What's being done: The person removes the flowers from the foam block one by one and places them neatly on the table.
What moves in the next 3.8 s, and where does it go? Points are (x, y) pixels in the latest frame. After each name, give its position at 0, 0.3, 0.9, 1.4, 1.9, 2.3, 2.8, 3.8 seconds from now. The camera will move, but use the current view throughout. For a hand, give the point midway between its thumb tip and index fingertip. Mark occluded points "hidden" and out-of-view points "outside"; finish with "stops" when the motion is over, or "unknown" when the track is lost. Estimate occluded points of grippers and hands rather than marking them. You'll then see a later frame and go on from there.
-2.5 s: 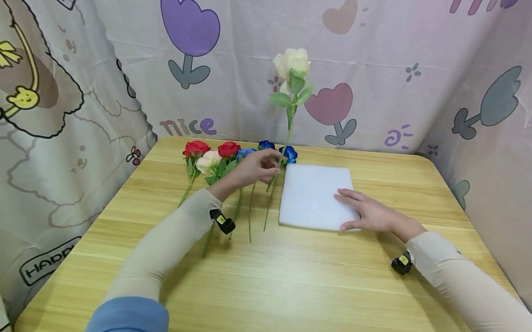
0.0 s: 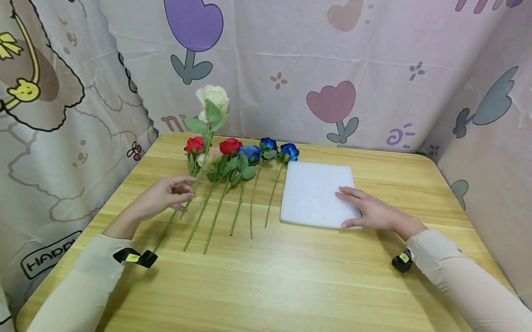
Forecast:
white artificial rose: (209, 140) (194, 145) (173, 157) (165, 167) (168, 174) (172, 176) stops
left hand: (189, 188) (174, 190) (152, 199) (141, 206) (141, 211) (145, 214) (148, 215) (150, 205)

